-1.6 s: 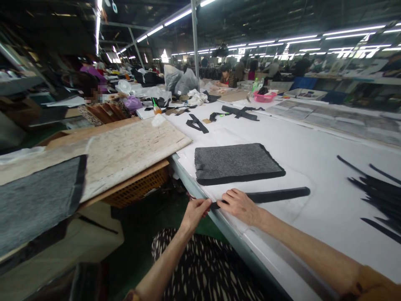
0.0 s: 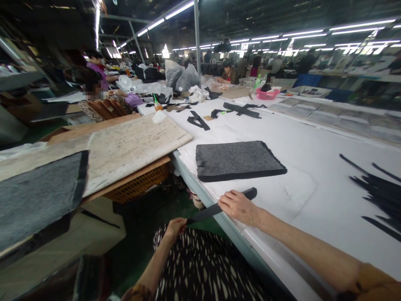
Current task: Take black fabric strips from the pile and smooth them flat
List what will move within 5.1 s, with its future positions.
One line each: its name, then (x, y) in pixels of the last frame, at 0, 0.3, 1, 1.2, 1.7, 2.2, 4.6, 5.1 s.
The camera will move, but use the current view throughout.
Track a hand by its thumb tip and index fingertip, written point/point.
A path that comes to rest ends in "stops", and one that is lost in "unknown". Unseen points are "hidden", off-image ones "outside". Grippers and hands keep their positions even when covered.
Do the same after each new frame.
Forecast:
black fabric strip: (219, 207) (220, 207) (219, 208) (218, 208) (203, 217) (203, 218) hidden hidden
left hand: (194, 216)/(187, 224) (185, 210)/(182, 216) (217, 207)/(214, 214) (214, 207)/(213, 213) (195, 217)/(193, 225) (193, 220)/(190, 228) unknown
right hand: (224, 202)/(223, 206) (224, 202)/(223, 206) (237, 199)/(234, 201) (242, 198)/(238, 201) (230, 203)/(229, 206) (236, 202)/(233, 205) (374, 187)/(360, 186) (219, 183)/(217, 184)

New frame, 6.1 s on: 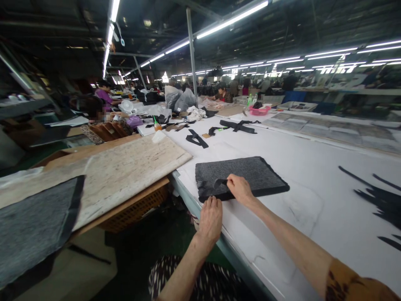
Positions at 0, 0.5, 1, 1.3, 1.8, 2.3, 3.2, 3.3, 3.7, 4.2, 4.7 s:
black fabric strip: (252, 192) (331, 178) (358, 186) (303, 204) (267, 216) (265, 215) (265, 214) (265, 214) (264, 214) (260, 216) (259, 217)
left hand: (214, 210)/(220, 202) (207, 203)/(216, 195) (209, 204)/(218, 196) (240, 204)/(242, 211) (220, 222)/(227, 212) (218, 218)/(225, 217) (220, 227)/(225, 227) (220, 228)/(225, 227) (207, 231)/(223, 220) (214, 222)/(215, 231) (216, 227)/(214, 236)
right hand: (231, 182)/(227, 184) (366, 155)/(369, 166) (357, 161)/(358, 165) (275, 199)/(269, 201) (249, 221)/(243, 225) (233, 216)/(233, 220) (235, 219)/(236, 223) (236, 219)/(237, 223) (235, 221)/(230, 220) (230, 225)/(227, 224) (230, 226)/(230, 228)

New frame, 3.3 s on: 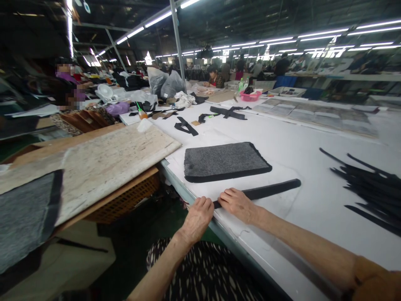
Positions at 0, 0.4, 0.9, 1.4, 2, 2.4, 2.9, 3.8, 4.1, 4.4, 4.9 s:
black fabric strip: (249, 195) (249, 195) (244, 196) (243, 198) (230, 207) (224, 213) (218, 213) (215, 217) (203, 223) (198, 225) (198, 226)
left hand: (208, 211)/(212, 210) (195, 214)/(210, 204) (201, 206)/(203, 214) (204, 210)/(202, 218) (195, 218)/(193, 225) (189, 225)/(186, 232) (190, 221)/(189, 221) (210, 215)/(209, 223) (198, 223)/(195, 231) (192, 225)/(189, 235) (191, 226)/(187, 236)
right hand: (223, 202)/(223, 205) (222, 203)/(217, 203) (217, 207)/(214, 207) (217, 208)/(217, 210) (236, 204)/(230, 207) (231, 207)/(227, 210) (218, 211)/(217, 215) (242, 201)/(237, 204) (223, 207)/(222, 210) (225, 207)/(223, 208) (226, 209)/(225, 211)

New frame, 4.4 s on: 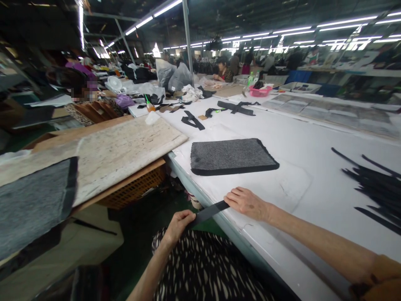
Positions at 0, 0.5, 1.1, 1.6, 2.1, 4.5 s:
black fabric strip: (203, 215) (203, 216) (205, 217) (208, 217) (215, 212) outside
left hand: (197, 215)/(194, 223) (195, 216)/(192, 225) (193, 220)/(188, 231) (203, 215)/(200, 225) (212, 210)/(207, 221) unknown
right hand: (230, 199)/(227, 201) (231, 202)/(230, 204) (241, 196)/(239, 200) (224, 195)/(220, 198) (234, 200)/(240, 208) outside

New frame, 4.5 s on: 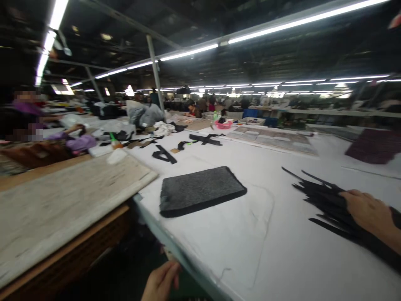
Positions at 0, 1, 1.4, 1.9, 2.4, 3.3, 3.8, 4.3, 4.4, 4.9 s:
black fabric strip: hidden (210, 207) (210, 207) (209, 206) (209, 212) (232, 199) (243, 193) (289, 195) (299, 195) (239, 219)
right hand: (347, 200)/(336, 199) (188, 217)/(186, 220) (188, 213)/(186, 217) (188, 214)/(185, 218) (188, 216)/(186, 223) unknown

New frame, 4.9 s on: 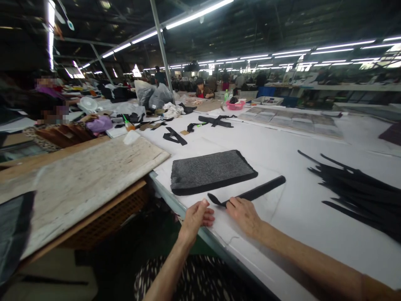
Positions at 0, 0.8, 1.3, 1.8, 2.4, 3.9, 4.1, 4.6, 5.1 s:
black fabric strip: (247, 196) (241, 195) (234, 204) (237, 202) stops
left hand: (209, 199)/(211, 206) (199, 217)/(206, 204) (193, 217)/(201, 203) (203, 212)/(212, 203) (204, 211)/(212, 202) (198, 215)/(204, 216) (198, 217)/(204, 219) (200, 222)/(204, 224) (197, 224)/(205, 221)
right hand: (230, 205)/(231, 211) (219, 204)/(218, 207) (264, 200)/(251, 194) (272, 193)/(260, 191) (237, 200)/(232, 199) (213, 211)/(213, 214) (213, 212)/(214, 216) (216, 213)/(215, 217) (215, 215)/(210, 215)

